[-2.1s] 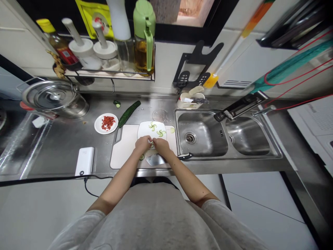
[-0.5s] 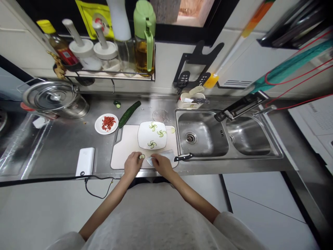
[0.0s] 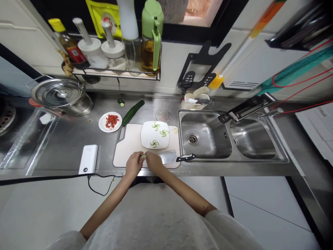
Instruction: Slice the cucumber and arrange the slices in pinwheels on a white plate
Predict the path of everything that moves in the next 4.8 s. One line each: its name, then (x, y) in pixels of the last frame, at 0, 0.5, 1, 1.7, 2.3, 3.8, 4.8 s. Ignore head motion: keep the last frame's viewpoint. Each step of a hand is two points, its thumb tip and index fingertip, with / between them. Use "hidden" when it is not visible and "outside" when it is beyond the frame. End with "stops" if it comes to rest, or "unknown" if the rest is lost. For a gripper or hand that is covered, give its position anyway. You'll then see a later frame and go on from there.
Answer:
thin cucumber slice: (144, 156) (141, 156) (143, 158) (142, 156) (143, 152) (143, 134) (143, 134)
left hand: (143, 157)/(143, 154) (138, 157)/(139, 154) (141, 159)/(143, 156) (142, 153)/(140, 160) (145, 153)/(143, 155) (143, 134)/(142, 134) (143, 135)/(141, 132)
right hand: (148, 157)/(145, 157) (145, 157)/(145, 158) (145, 157)/(144, 157) (143, 158)/(143, 158) (146, 155)/(146, 156) (145, 135)/(145, 135) (146, 134)/(146, 134)

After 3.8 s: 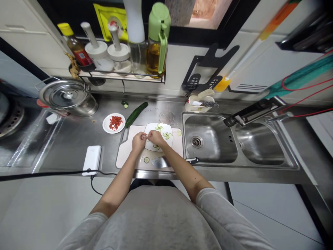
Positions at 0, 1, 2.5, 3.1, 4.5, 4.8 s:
left hand: (146, 136)/(146, 136) (147, 137)/(145, 134) (147, 134)/(145, 132) (146, 133)/(144, 133) (133, 155)/(134, 152) (134, 156)/(135, 152)
right hand: (148, 137)/(149, 137) (149, 136)/(149, 136) (150, 133)/(149, 133) (150, 132)/(150, 132) (159, 145)/(157, 145) (150, 162)/(150, 161)

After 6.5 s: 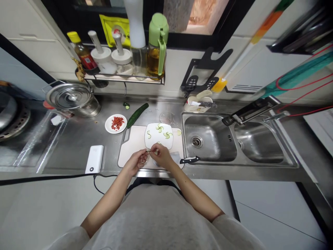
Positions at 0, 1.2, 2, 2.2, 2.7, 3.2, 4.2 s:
thin cucumber slice: (148, 151) (149, 144) (149, 134) stops
left hand: (147, 149)/(147, 153) (150, 143)/(146, 140) (148, 134)/(146, 134) stops
right hand: (150, 152)/(152, 152) (151, 143)/(152, 143) (152, 133)/(151, 133) stops

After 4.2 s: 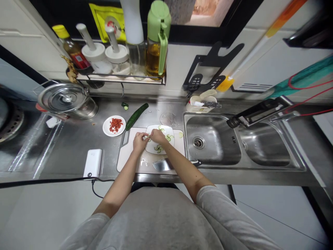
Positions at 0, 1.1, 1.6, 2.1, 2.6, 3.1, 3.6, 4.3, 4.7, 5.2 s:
left hand: (148, 138)/(148, 135) (149, 138)/(148, 135) (157, 137)/(158, 135) (162, 142)/(169, 139) (163, 142)/(169, 138) (163, 139)/(166, 137) (166, 138)/(166, 137) stops
right hand: (150, 137)/(151, 135) (172, 137)/(171, 138) stops

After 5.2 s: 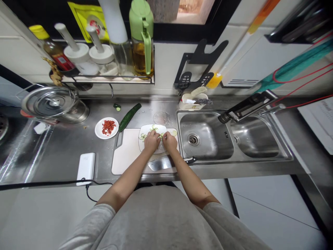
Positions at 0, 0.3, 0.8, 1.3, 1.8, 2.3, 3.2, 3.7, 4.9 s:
small red chili piece: hidden hidden hidden hidden hidden hidden hidden (106, 132) (149, 153)
left hand: (160, 137)/(160, 136) (161, 137)/(160, 135) (162, 138)/(162, 137) (162, 138)/(162, 136) (143, 135)/(143, 131) (106, 142)/(104, 138) (104, 133)/(102, 133) (109, 134)/(105, 134) (134, 145)/(133, 142)
right hand: (164, 136)/(164, 137) (164, 136)/(165, 136) (164, 136)/(165, 136) (167, 136)/(167, 136) (173, 134)/(173, 134) (165, 136)/(165, 137) (145, 186)/(144, 186) (147, 185)/(146, 185) (150, 154)/(149, 155)

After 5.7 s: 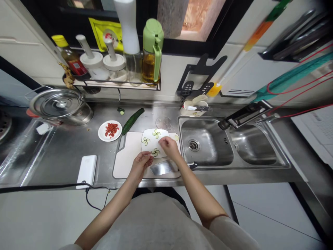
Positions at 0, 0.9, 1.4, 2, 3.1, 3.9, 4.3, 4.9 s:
small red chili piece: (159, 142) (156, 133) stops
small red chili piece: hidden hidden hidden hidden hidden hidden (105, 135) (154, 159)
left hand: (151, 154)/(150, 154) (144, 156)/(143, 156) (143, 156)/(143, 156) (143, 156)/(141, 156) (113, 140)/(112, 138) (105, 135)/(103, 135) (105, 136)/(104, 135) (155, 160)/(153, 159)
right hand: (161, 141)/(160, 143) (158, 132)/(158, 133) (158, 132)/(158, 133) (158, 132)/(158, 133) (156, 148)/(155, 149) (143, 188)/(141, 189) (145, 188)/(143, 188) (156, 161)/(154, 161)

